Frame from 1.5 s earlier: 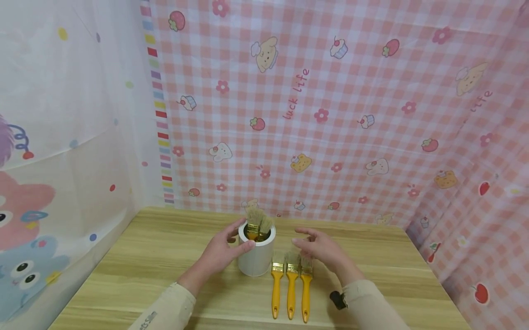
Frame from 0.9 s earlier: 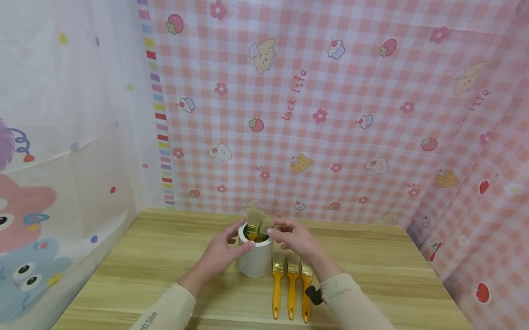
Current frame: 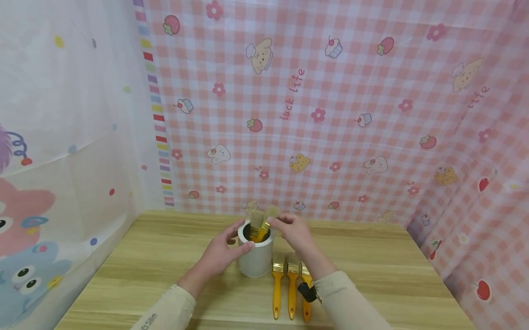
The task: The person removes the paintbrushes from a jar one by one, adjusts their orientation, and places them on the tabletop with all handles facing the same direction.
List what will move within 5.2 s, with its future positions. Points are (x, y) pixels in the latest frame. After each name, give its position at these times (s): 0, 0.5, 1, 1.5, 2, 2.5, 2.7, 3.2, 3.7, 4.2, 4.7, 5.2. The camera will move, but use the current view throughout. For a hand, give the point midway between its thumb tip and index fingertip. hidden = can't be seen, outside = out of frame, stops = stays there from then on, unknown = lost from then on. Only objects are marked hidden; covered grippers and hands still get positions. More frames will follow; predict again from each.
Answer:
narrow yellow-handled paintbrush: (264, 228) (277, 222) (287, 219) (294, 225) (302, 236) (308, 243) (309, 245) (312, 251) (315, 255) (315, 259) (315, 263) (317, 272)
right hand: (268, 217) (288, 202) (299, 202) (304, 206) (310, 215) (314, 221) (314, 223) (316, 227) (317, 231) (316, 234) (315, 237) (314, 244)

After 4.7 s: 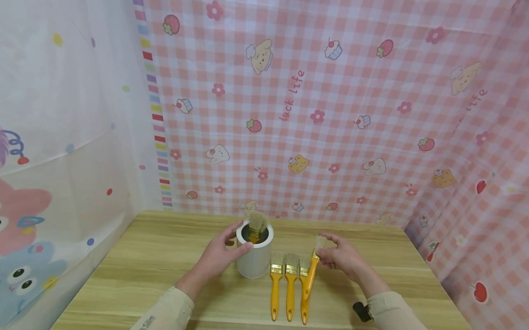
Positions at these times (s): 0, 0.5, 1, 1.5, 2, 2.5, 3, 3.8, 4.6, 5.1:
narrow yellow-handled paintbrush: (313, 264) (315, 273) (317, 280) (318, 283) stops
right hand: (313, 238) (312, 245) (313, 250) (312, 254) stops

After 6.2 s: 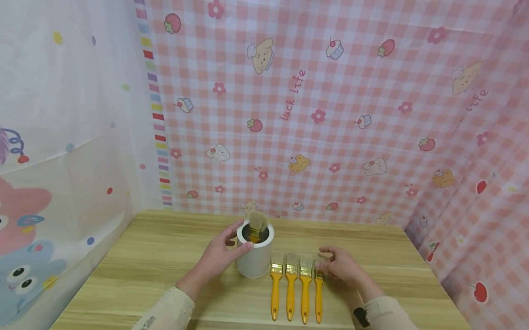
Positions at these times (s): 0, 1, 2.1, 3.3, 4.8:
right hand: (313, 253) (310, 251) (306, 250) (293, 236) (281, 228)

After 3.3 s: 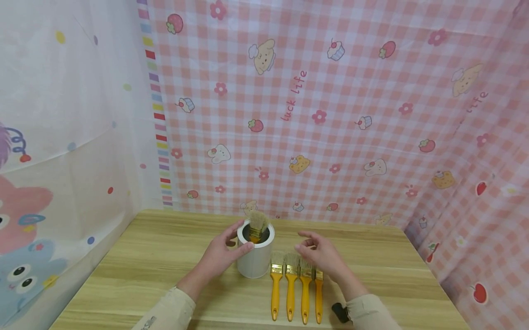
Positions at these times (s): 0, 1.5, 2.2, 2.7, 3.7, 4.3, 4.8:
right hand: (293, 236) (282, 228) (272, 222) (268, 219) (262, 220) (260, 217) (256, 217)

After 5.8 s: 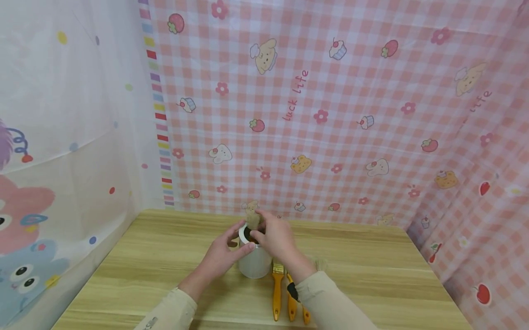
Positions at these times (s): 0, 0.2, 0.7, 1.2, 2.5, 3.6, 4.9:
wide yellow-handled paintbrush: (253, 229) (253, 229) (254, 228) (255, 226) (263, 217) (273, 212) (288, 237)
right hand: (252, 218) (251, 218) (253, 213) (254, 209) (267, 198) (287, 193) (288, 210)

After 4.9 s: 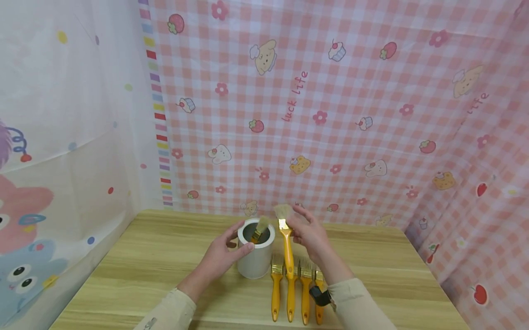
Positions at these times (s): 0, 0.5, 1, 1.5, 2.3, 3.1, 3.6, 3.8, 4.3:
wide yellow-handled paintbrush: (287, 237) (297, 242) (312, 245) (327, 255) (333, 282) (331, 288) stops
right hand: (287, 211) (298, 215) (315, 218) (330, 228) (332, 251) (330, 256) (330, 259) stops

